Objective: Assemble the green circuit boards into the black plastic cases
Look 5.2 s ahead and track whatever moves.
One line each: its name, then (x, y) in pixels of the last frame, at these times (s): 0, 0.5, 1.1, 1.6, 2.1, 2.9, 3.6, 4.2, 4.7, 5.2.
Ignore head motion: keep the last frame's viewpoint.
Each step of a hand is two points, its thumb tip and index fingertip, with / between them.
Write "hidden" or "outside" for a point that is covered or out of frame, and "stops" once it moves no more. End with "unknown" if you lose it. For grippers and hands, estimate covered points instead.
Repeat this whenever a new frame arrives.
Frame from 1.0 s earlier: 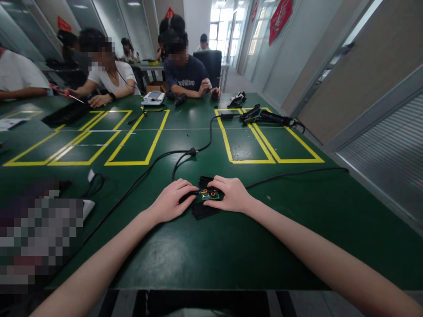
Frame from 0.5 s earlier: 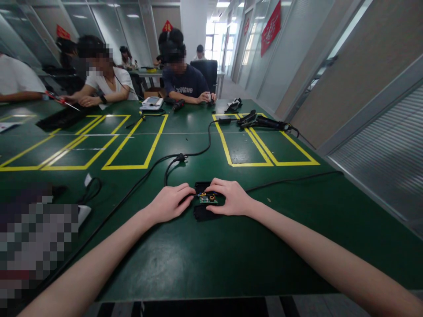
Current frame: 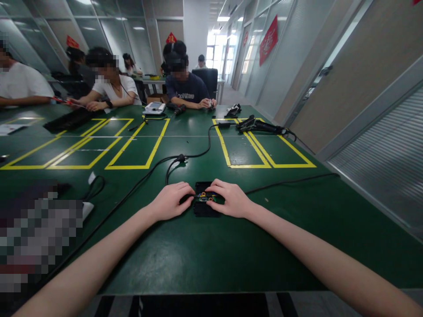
green circuit board with black power cord: (205, 197) (204, 198) (208, 202) (207, 207) (208, 210) (207, 210) (207, 212) hidden hidden hidden
black plastic case lid: (205, 186) (205, 186) (205, 186) (205, 186) (205, 186) (207, 194) (208, 204) (207, 206) (207, 205) (208, 203)
left hand: (191, 197)/(192, 199) (190, 199)/(191, 199) (189, 196)/(185, 203) (190, 200)/(183, 208) (190, 207)/(188, 211) (201, 218)/(202, 203) (200, 217)/(202, 202) (201, 217)/(202, 204) (199, 214)/(203, 201) (195, 206)/(202, 198)
right hand: (208, 202)/(205, 194) (213, 197)/(206, 188) (223, 194)/(232, 201) (219, 200)/(228, 208) (224, 206)/(226, 210) (214, 195)/(215, 192) (218, 214)/(214, 203) (213, 216)/(214, 208) (210, 215)/(209, 205) (211, 209)/(206, 201)

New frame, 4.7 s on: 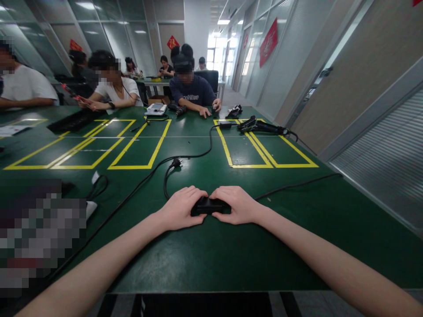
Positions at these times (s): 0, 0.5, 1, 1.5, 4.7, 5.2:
left hand: (201, 214)/(206, 201) (197, 206)/(205, 198) (207, 208)/(209, 196) (207, 210)/(207, 195) (203, 208)/(207, 205) (202, 208)/(207, 206)
right hand: (213, 214)/(212, 204) (214, 209)/(208, 201) (209, 209)/(208, 199) (210, 207)/(206, 197) unknown

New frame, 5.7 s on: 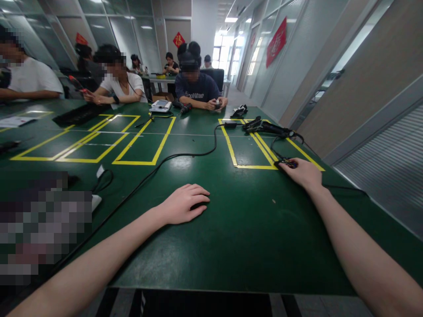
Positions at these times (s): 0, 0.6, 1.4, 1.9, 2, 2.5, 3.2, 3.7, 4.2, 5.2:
green circuit board with black power cord: (263, 182) (225, 206) (224, 203) (214, 205) (214, 204) (212, 199) (212, 199) (212, 199) (214, 201) (213, 213)
black plastic case lid: hidden (211, 200) (214, 191) stops
left hand: (205, 207)/(210, 204) (214, 221)/(211, 205) (208, 206)/(208, 196) (199, 208)/(202, 206) (198, 210)/(199, 207) (195, 202)/(197, 202) (204, 201)/(205, 193) (205, 205)/(205, 194) (206, 206)/(203, 196) (198, 211)/(196, 211)

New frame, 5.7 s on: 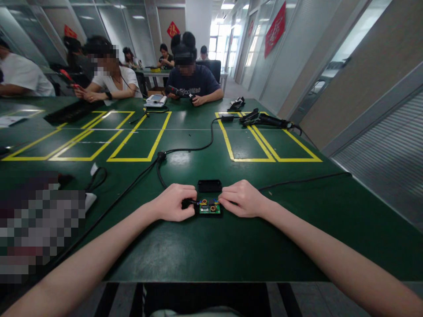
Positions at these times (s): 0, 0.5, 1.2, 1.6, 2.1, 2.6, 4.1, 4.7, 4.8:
black plastic case lid: (210, 186) (210, 186) (210, 186) (210, 186) (210, 186) (206, 192) (208, 203) (213, 199) (213, 199)
left hand: (191, 207)/(190, 209) (190, 207)/(188, 209) (194, 203)/(196, 204) (197, 202)/(194, 207) (201, 201)/(201, 199) (205, 214)/(210, 182) (209, 208)/(204, 207) stops
right hand: (219, 201)/(222, 205) (218, 201)/(221, 205) (225, 194)/(219, 198) (224, 196)/(218, 199) (224, 186)/(226, 189) (217, 191)/(216, 189) (219, 198)/(229, 206) (220, 201)/(234, 212) (216, 203)/(230, 213)

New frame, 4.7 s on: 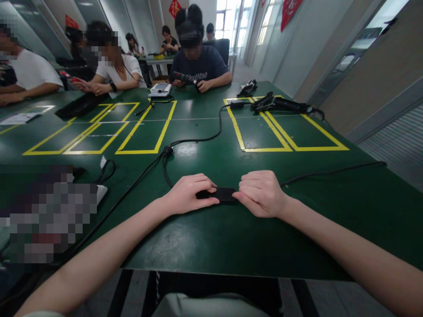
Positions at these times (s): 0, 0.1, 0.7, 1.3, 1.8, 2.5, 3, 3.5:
black plastic case bottom half: (225, 201) (224, 201) (225, 202) (221, 200) (212, 197) (227, 202) (242, 174) (320, 132)
black plastic case lid: (225, 194) (224, 194) (224, 195) (219, 194) (210, 193) (225, 196) (241, 168) (320, 127)
left hand: (220, 202)/(211, 199) (220, 203)/(211, 199) (220, 207)/(213, 198) (223, 207)/(221, 189) (220, 205)/(226, 176) (221, 207)/(225, 178) (214, 190)/(220, 168) (215, 194)/(223, 183)
right hand: (231, 193)/(246, 204) (226, 196)/(240, 205) (235, 182)/(249, 199) (225, 195)/(240, 206) (206, 216)/(222, 212) (224, 206)/(220, 196) (242, 176)/(241, 170) (314, 132)/(325, 132)

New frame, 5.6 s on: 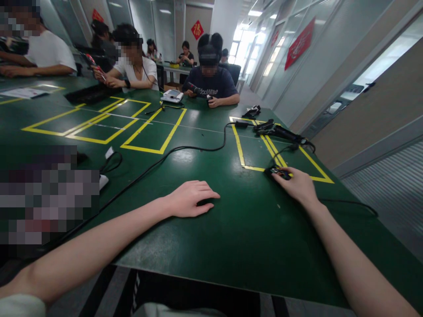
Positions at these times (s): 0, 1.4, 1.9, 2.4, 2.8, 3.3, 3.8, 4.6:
green circuit board with black power cord: hidden (224, 206) (219, 202) (217, 199) (217, 197) (216, 194) (215, 195) (217, 188)
black plastic case bottom half: hidden (209, 222) (230, 226) (222, 218) (224, 216) (217, 208) stops
left hand: (213, 205)/(220, 201) (213, 203)/(214, 196) (209, 201)/(213, 197) (207, 197)/(214, 192) (216, 217)/(215, 190) (203, 197)/(209, 188) (210, 201)/(209, 187) (203, 185)/(202, 186)

